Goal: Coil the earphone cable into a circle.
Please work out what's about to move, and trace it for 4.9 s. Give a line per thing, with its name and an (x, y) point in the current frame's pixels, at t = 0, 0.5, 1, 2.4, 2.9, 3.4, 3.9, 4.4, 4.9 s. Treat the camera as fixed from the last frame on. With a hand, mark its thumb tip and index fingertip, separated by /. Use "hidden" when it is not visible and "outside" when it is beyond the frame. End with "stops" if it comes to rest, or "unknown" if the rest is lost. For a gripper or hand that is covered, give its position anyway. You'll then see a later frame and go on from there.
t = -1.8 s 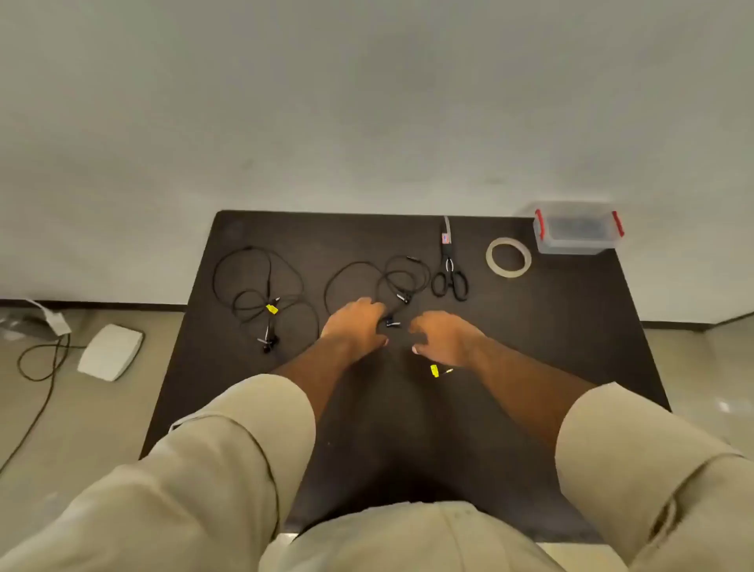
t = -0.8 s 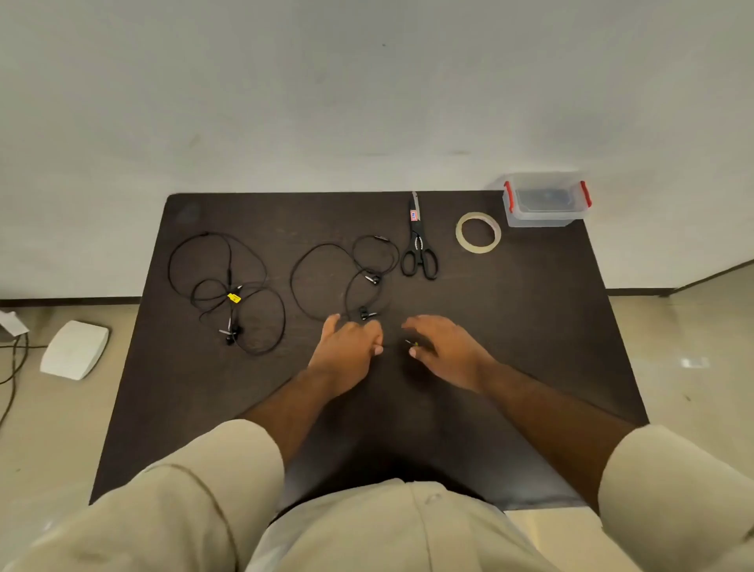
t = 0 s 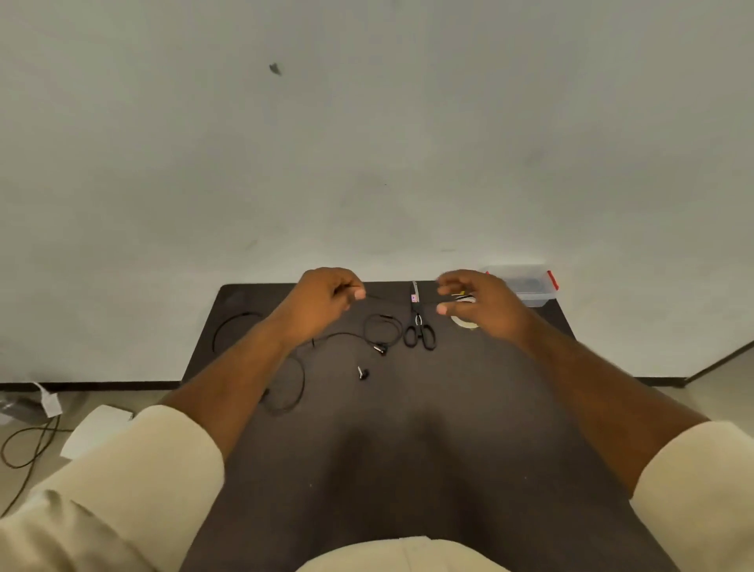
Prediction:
black wired earphones with yellow tag: (375, 321) (378, 282) (367, 256) (394, 215) (382, 218) (378, 219) (365, 216) (371, 244) (381, 241)
left hand: (360, 292)/(361, 300) (346, 276)/(347, 282) (279, 244)/(254, 257) (333, 233)/(329, 245) (377, 210)/(369, 222) (307, 209)/(298, 217) (269, 209)/(262, 217) (272, 275)/(269, 274) (381, 251)/(380, 257)
right hand: (440, 311)/(437, 286) (441, 278)/(453, 292) (497, 261)/(520, 283) (464, 201)/(468, 203) (379, 223)/(379, 188) (453, 233)/(458, 239) (466, 221)/(467, 231) (406, 222)/(408, 229) (381, 243)/(387, 253)

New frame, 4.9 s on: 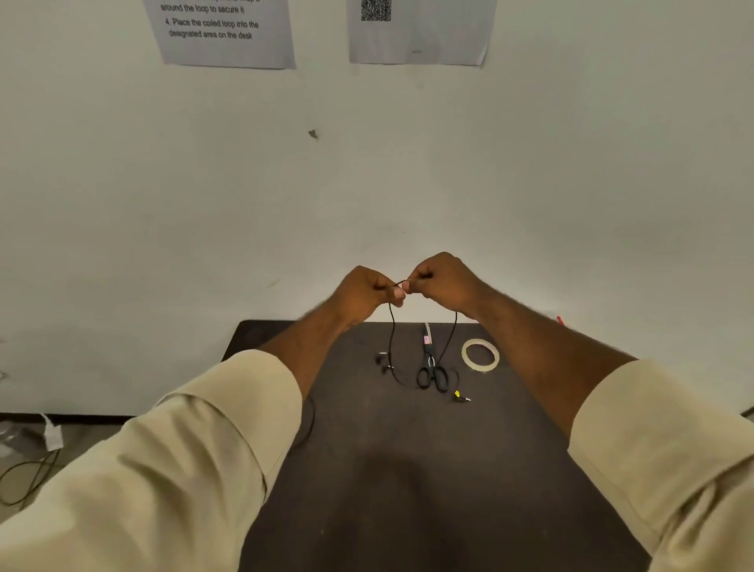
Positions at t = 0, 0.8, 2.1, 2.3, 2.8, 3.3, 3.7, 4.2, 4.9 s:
black wired earphones with yellow tag: (402, 284) (412, 276) (365, 296) (408, 315) (372, 311) (371, 299) (417, 307) (400, 303) (406, 296)
left hand: (403, 293)/(402, 299) (411, 279)/(408, 285) (312, 296)/(312, 276) (409, 286)/(408, 275) (398, 264)/(404, 280) (399, 252)/(400, 254) (415, 311)/(418, 328) (389, 296)/(389, 299) (403, 305)/(414, 310)
right hand: (403, 286)/(409, 296) (414, 278)/(418, 284) (452, 281)/(452, 285) (425, 282)/(426, 288) (443, 290)/(443, 296) (407, 303)/(401, 299) (420, 269)/(414, 247) (423, 321)/(411, 308) (409, 272)/(395, 245)

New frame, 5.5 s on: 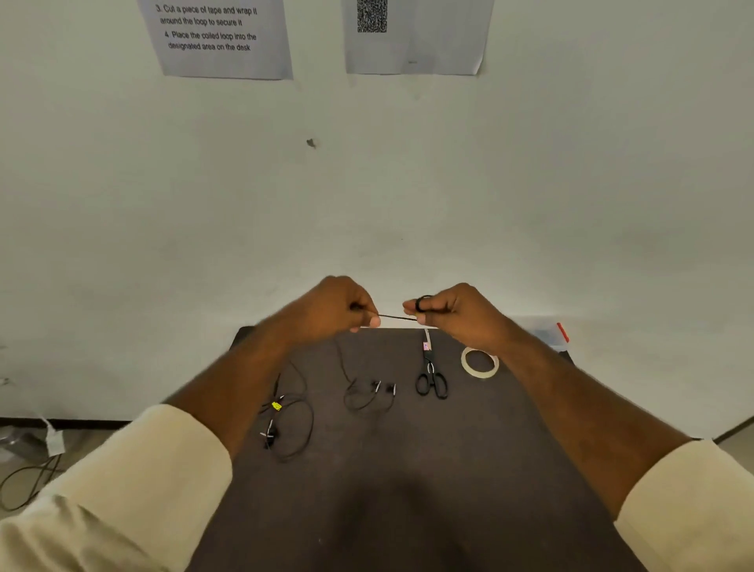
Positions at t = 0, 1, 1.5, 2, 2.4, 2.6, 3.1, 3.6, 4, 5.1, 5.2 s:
black wired earphones with yellow tag: (398, 317) (411, 285) (404, 311) (411, 279) (415, 298) (410, 309) (410, 316) (415, 259) (413, 276) (397, 313) (396, 308)
left hand: (380, 319)/(378, 322) (404, 307)/(407, 324) (398, 286)/(403, 286) (420, 310)/(430, 314) (401, 332)/(394, 341) (387, 310)/(384, 315) (399, 269)/(406, 274) (403, 293)/(418, 302) (402, 312)/(401, 325) (401, 301)/(409, 300) (399, 301)/(409, 296)
right hand: (418, 319)/(407, 305) (409, 254)/(403, 232) (399, 322)/(386, 309) (412, 255)/(394, 232) (412, 293)/(399, 281) (410, 316)/(398, 307) (403, 305)/(381, 295) (417, 243)/(403, 222) (408, 279)/(394, 269) (392, 301)/(370, 291) (393, 296)/(373, 283)

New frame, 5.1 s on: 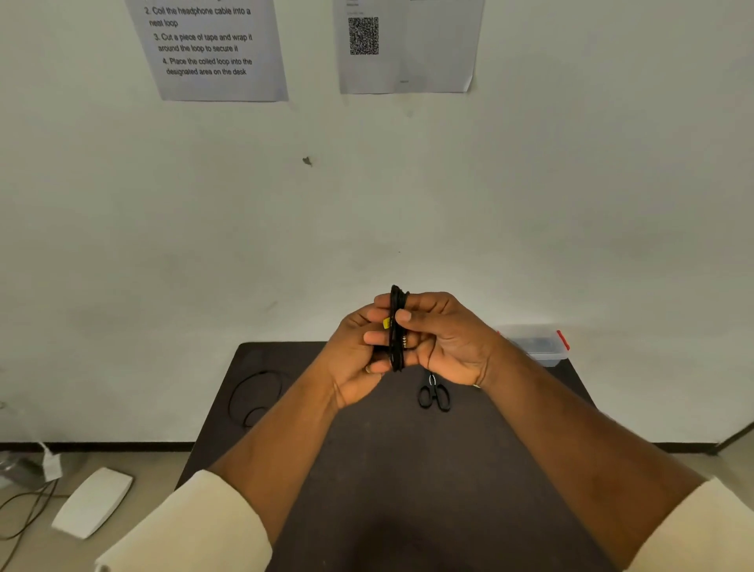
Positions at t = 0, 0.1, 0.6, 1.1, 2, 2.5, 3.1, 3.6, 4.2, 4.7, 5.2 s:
black wired earphones with yellow tag: (397, 328) (396, 324) (397, 328) (399, 315) (458, 333) (473, 340) (411, 315) (393, 334) (433, 348) (454, 343) (453, 349)
left hand: (401, 315)/(409, 314) (398, 316)/(409, 311) (391, 317)/(412, 318) (392, 297)/(408, 310) (444, 320)/(466, 337) (454, 334)/(443, 311) (416, 326)/(395, 289) (396, 333)/(401, 351) (432, 346)/(431, 361) (434, 343)/(436, 356) (439, 349)/(439, 362)
right hand: (392, 317)/(369, 307) (393, 312)/(372, 299) (396, 306)/(373, 302) (408, 292)/(390, 291) (462, 303)/(451, 287) (476, 318)/(473, 322) (410, 300)/(402, 303) (395, 323)/(384, 320) (431, 339)/(427, 343) (463, 336)/(448, 347) (476, 355)/(475, 339)

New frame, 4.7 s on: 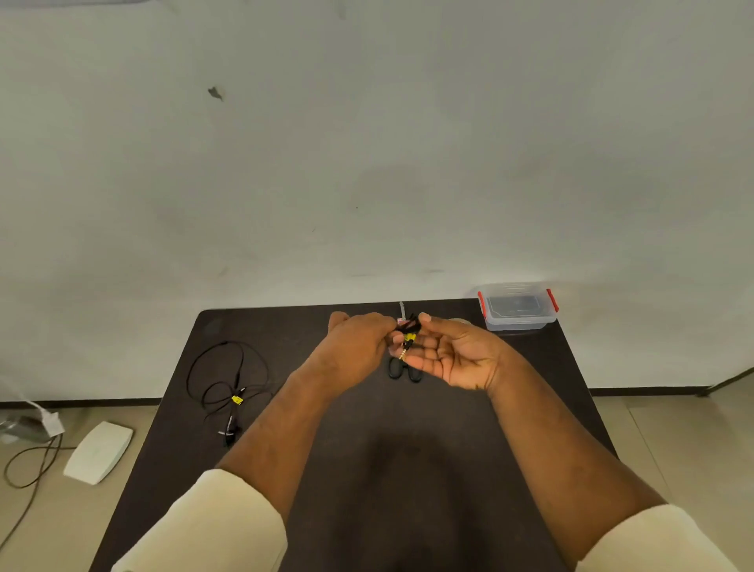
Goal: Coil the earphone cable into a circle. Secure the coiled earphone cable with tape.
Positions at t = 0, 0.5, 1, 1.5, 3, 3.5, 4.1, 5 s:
black wired earphones with yellow tag: (406, 329) (409, 331) (429, 347) (441, 367) (337, 384) (312, 387) (330, 383) (318, 392)
roll of beige tape: (460, 332) (460, 332) (460, 332) (460, 332) (352, 387) (329, 395) (343, 391) (343, 399)
left hand: (383, 329)/(386, 344) (394, 331)/(392, 348) (428, 344)/(428, 348) (415, 374)/(420, 372) (336, 371)/(347, 383) (316, 375)/(323, 391) (328, 373)/(337, 388) (325, 373)/(330, 390)
right hand: (416, 323)/(399, 334) (436, 339)/(436, 319) (430, 347)/(426, 352) (443, 371)/(436, 378) (348, 399)/(362, 373) (320, 368)/(309, 379) (346, 364)/(335, 376) (343, 377)/(335, 374)

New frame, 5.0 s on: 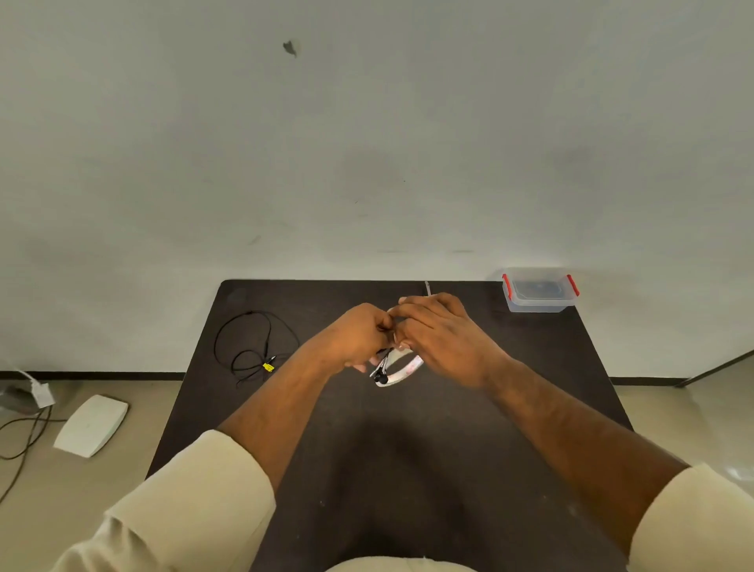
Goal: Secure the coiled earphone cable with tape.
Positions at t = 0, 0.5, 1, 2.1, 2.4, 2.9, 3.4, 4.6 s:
black wired earphones with yellow tag: (384, 351) (386, 353) (392, 352) (404, 346) (398, 352) (401, 325) (403, 312) (430, 328)
roll of beige tape: (402, 361) (406, 380) (407, 380) (414, 376) (417, 366) (413, 361) (403, 317) (429, 296)
left hand: (391, 334)/(397, 349) (398, 335)/(402, 352) (398, 345)/(409, 353) (400, 342)/(403, 343) (402, 342)/(403, 332) (373, 305)/(381, 314) (403, 337)/(404, 327) (446, 294)/(447, 305)
right hand: (410, 337)/(401, 335) (399, 334)/(399, 332) (405, 334)/(402, 334) (401, 351)/(401, 337) (405, 338)/(397, 328) (408, 322)/(404, 328) (405, 307)/(402, 308) (427, 323)/(422, 325)

